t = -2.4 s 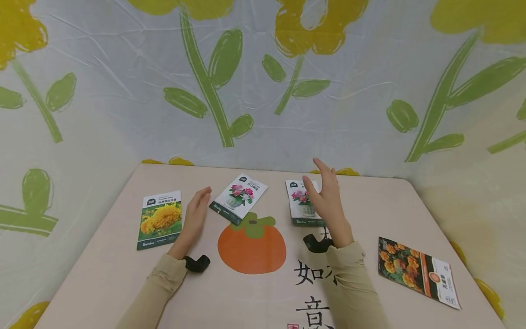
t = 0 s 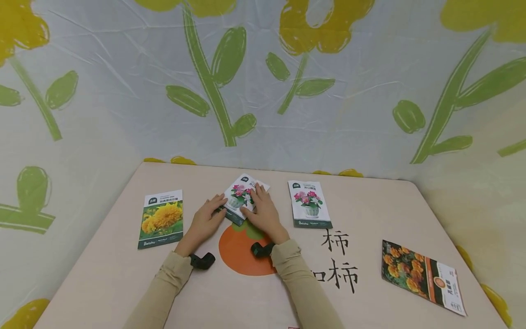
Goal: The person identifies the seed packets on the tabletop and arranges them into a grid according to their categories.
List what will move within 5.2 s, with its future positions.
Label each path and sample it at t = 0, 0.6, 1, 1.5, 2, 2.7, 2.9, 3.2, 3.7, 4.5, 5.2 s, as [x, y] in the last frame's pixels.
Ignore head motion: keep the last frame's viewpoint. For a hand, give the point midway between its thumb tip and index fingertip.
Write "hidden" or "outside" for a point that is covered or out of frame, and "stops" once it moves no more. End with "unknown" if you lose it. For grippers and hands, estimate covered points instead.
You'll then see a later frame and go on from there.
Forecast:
left hand: [235, 205] [238, 208] [241, 209] [245, 210] [249, 209] [253, 204] [254, 206] stops

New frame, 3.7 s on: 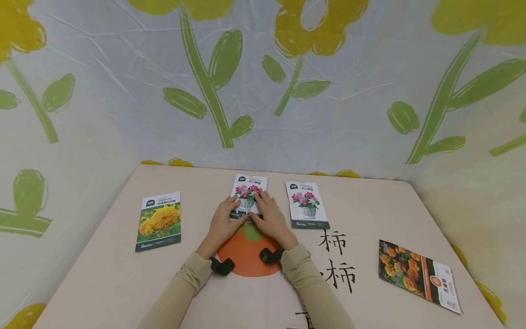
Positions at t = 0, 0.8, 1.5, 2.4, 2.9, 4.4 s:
right hand: [261, 203] [262, 202] [263, 202] [273, 192] [301, 186] unknown

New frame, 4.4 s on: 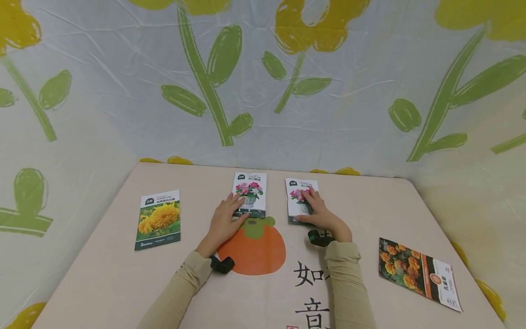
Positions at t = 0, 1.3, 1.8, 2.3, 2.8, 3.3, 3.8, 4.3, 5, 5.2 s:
pink flower seed packet: hidden [302, 199] [300, 199] [298, 199] [297, 198] [295, 198] [293, 197] stops

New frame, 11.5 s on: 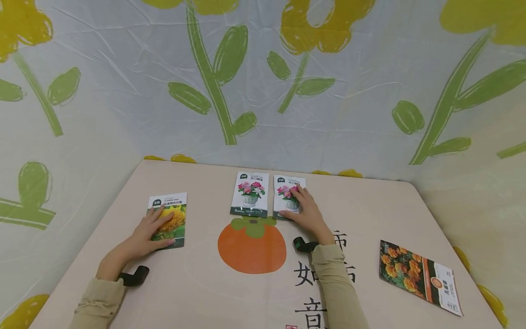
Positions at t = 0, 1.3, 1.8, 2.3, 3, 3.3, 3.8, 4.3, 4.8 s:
yellow sunflower seed packet: hidden [173, 231] [174, 234] [176, 236] [180, 241] stops

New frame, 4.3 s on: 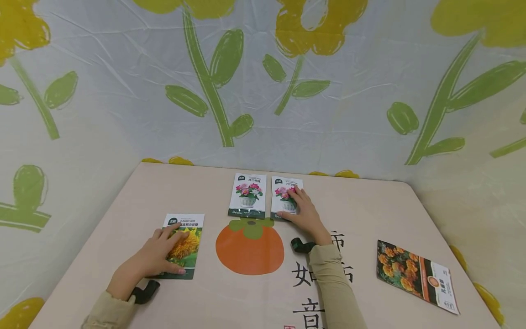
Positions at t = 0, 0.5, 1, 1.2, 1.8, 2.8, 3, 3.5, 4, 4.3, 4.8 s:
yellow sunflower seed packet: [180, 246] [180, 246] [180, 246] [180, 247] [181, 249] [182, 250] [183, 251] [185, 252] [186, 252] stops
left hand: [197, 254] [199, 249] [200, 248] [201, 249] [203, 250] [205, 252] [205, 253] [207, 253] [209, 254] stops

